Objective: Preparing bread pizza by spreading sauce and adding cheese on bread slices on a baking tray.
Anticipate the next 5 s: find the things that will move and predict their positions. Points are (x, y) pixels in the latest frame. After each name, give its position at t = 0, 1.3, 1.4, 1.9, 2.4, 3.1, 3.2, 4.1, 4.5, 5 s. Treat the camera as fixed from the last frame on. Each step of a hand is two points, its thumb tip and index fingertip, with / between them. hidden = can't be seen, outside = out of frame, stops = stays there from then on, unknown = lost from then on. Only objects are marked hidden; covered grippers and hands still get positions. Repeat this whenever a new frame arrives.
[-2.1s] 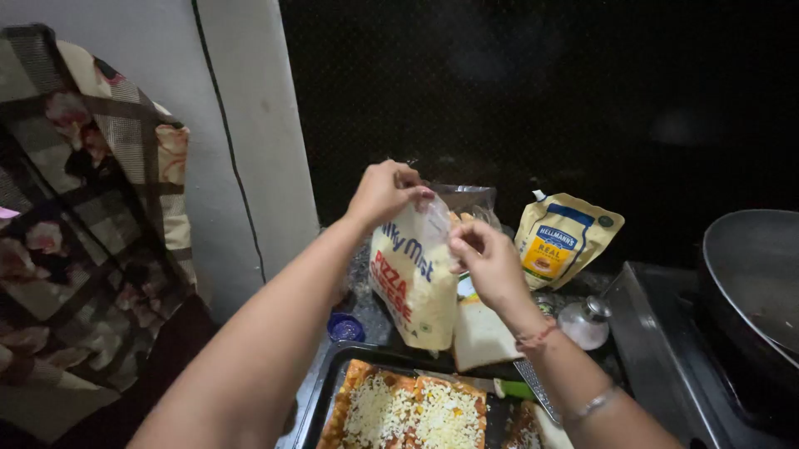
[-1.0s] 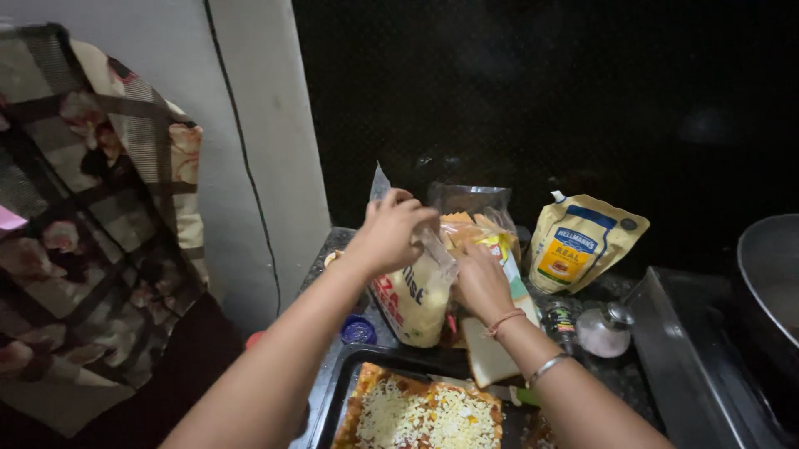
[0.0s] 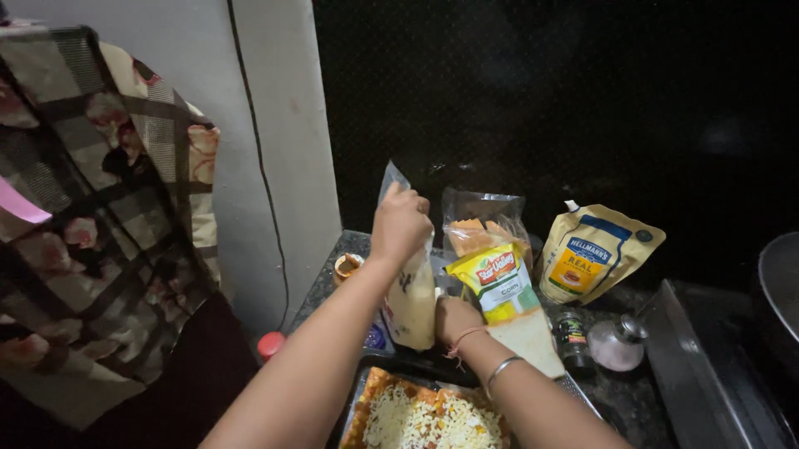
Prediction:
Milky Mist pizza cheese bag: (408, 279) (400, 282) (398, 285) (403, 281) (410, 282) (406, 274) (406, 275) (395, 260) stops
red-handled scissors: hidden (516, 284) (523, 283) (529, 277) (538, 272) (492, 358) (472, 361) (438, 330) stops
left hand: (422, 219)/(420, 222) (406, 223)/(411, 225) (403, 225)/(408, 228) (402, 226)/(407, 231) (409, 225)/(408, 229) (385, 250)/(380, 238) (382, 248)/(381, 237) (374, 242)/(374, 227) stops
right hand: (442, 313)/(444, 310) (520, 290)/(503, 283) (523, 289)/(507, 277) (531, 282)/(530, 301) (541, 279)/(525, 283) (486, 347)/(476, 337) (468, 356)/(463, 346) (428, 275)/(427, 273) (412, 280)/(418, 267) (423, 273)/(422, 262)

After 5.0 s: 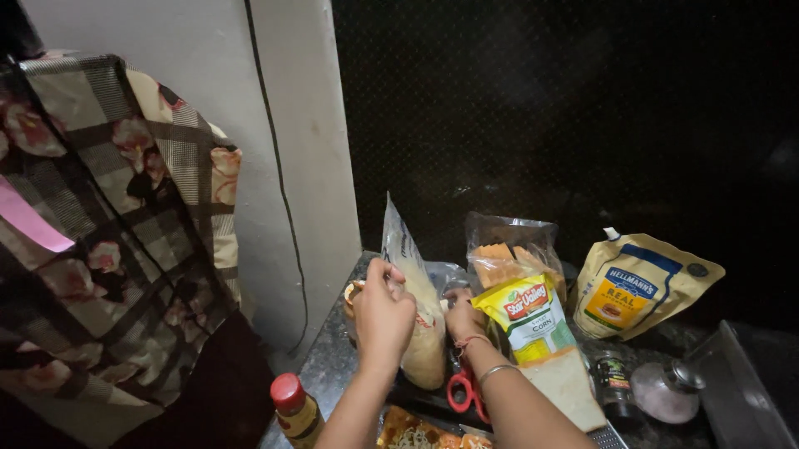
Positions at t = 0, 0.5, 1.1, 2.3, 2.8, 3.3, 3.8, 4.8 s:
Milky Mist pizza cheese bag: (417, 304) (415, 302) (416, 302) (417, 302) (416, 307) (415, 307) (398, 299) (374, 293)
red-handled scissors: (464, 383) (464, 383) (464, 383) (464, 383) (464, 383) (464, 383) (464, 383) (478, 393)
small clear plastic bag with white cheese piece: (447, 283) (445, 278) (446, 275) (430, 220) (715, 208) outside outside outside
left hand: (397, 295)/(394, 279) (395, 296)/(392, 281) (399, 295)/(395, 278) (403, 299)/(399, 284) (423, 313)/(390, 272) (420, 314)/(398, 291) (418, 327)/(393, 293) (397, 319)/(381, 284)
right hand: (447, 310)/(447, 297) (435, 300)/(449, 287) (447, 293)/(450, 288) (455, 230)/(448, 217) outside/(780, 178) outside (608, 385)/(611, 357) (484, 403)/(488, 395)

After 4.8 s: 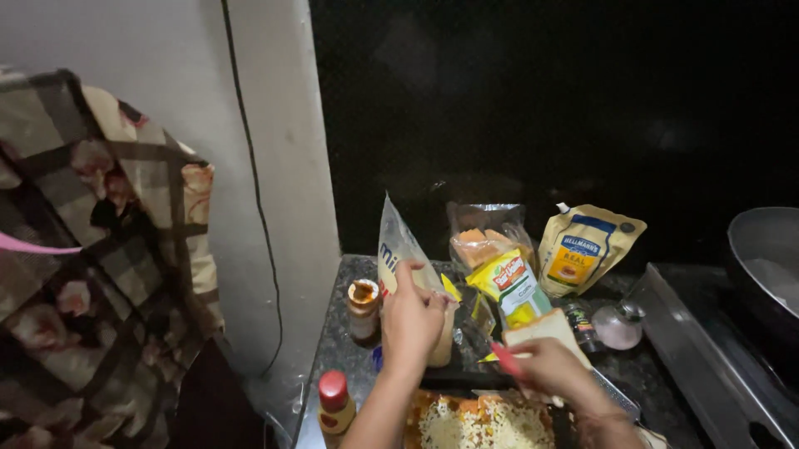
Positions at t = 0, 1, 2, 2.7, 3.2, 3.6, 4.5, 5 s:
red-handled scissors: (502, 355) (540, 386) (482, 352) (473, 342) (468, 344) (571, 355) (476, 359) (476, 359)
left hand: (439, 294)/(418, 265) (429, 284)/(417, 257) (425, 288)/(412, 262) (426, 287)/(411, 262) (418, 283)/(408, 262) (422, 287)/(407, 262) (421, 285)/(422, 283) (417, 275)/(409, 257)
right hand: (510, 361)/(509, 356) (570, 365)/(522, 394) (507, 333)/(457, 364) (499, 325)/(450, 360) (487, 334)/(453, 360) (577, 364)/(567, 373) (436, 290)/(434, 282) (436, 286)/(433, 287)

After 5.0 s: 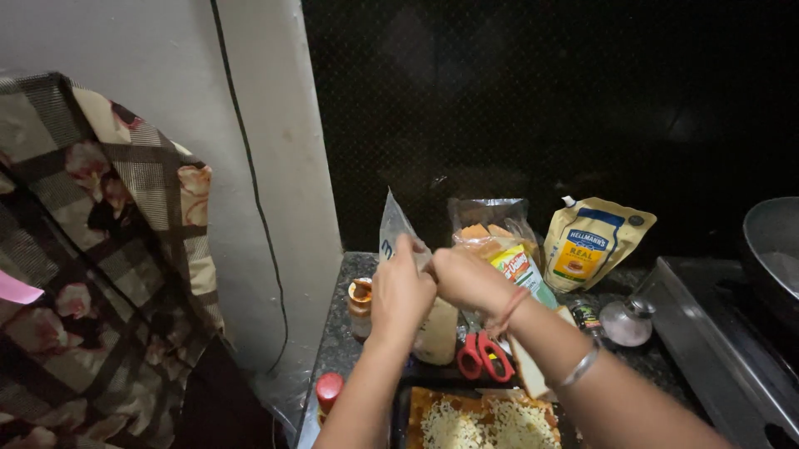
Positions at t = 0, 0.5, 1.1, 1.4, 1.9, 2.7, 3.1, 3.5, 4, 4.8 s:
Milky Mist pizza cheese bag: (419, 282) (422, 283) (417, 281) (423, 282) (424, 283) (420, 295) stops
handful of shredded cheese: hidden hidden hidden hidden hidden (484, 307) outside outside outside (440, 414)
left hand: (420, 267)/(413, 249) (416, 269)/(404, 249) (426, 269)/(410, 251) (426, 276)/(411, 258) (433, 282)/(411, 268) (408, 331)/(411, 334) (398, 410)/(408, 389) outside/(405, 425) (396, 447)/(405, 422) (398, 408)/(412, 387)
right hand: (440, 278)/(438, 279) (427, 286)/(431, 279) (415, 297)/(415, 286) (424, 293)/(432, 292) (432, 296)/(437, 296) (451, 298)/(463, 317) outside outside/(432, 445) outside/(424, 436) (436, 411)/(432, 397)

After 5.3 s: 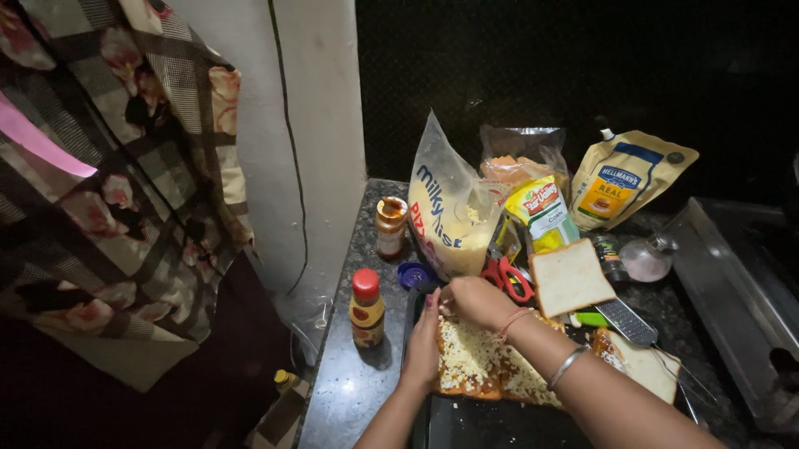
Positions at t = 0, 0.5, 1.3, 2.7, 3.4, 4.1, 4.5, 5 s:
handful of shredded cheese: (454, 311) (459, 309) (458, 312) (446, 361) (492, 366) (510, 357) (504, 321) (488, 314)
left hand: (427, 300)/(440, 289) (426, 296)/(440, 287) (421, 301)/(439, 289) (417, 347)/(426, 324) (419, 348)/(428, 328) (410, 353)/(419, 338) (422, 311)/(430, 307) (422, 306)/(428, 295)
right hand: (450, 308)/(448, 305) (458, 306)/(454, 302) (456, 313)/(453, 305) (447, 360)/(440, 354) (489, 368)/(485, 361) (502, 353)/(497, 349) (499, 328)/(491, 317) (487, 316)/(479, 309)

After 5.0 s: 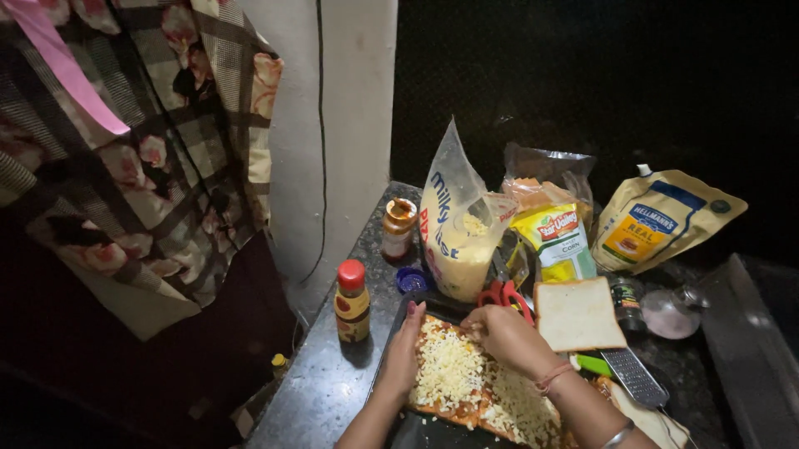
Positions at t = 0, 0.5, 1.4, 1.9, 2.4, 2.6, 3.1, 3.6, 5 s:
handful of shredded cheese: (473, 332) (455, 328) (456, 324) (463, 327) (456, 333) (467, 332) (453, 364) stops
left hand: (411, 313)/(422, 304) (398, 306)/(428, 306) (407, 304)/(434, 305) (416, 303)/(435, 299) (407, 299)/(428, 293) (405, 299)/(426, 290) (418, 305)/(423, 291) (397, 324)/(412, 317) (392, 360)/(415, 345)
right hand: (474, 335)/(468, 327) (455, 331)/(449, 324) (454, 323)/(456, 322) (466, 331)/(465, 317) (456, 334)/(451, 327) (470, 330)/(464, 325) (492, 355)/(488, 339) (460, 416)/(454, 400) outside/(472, 444)

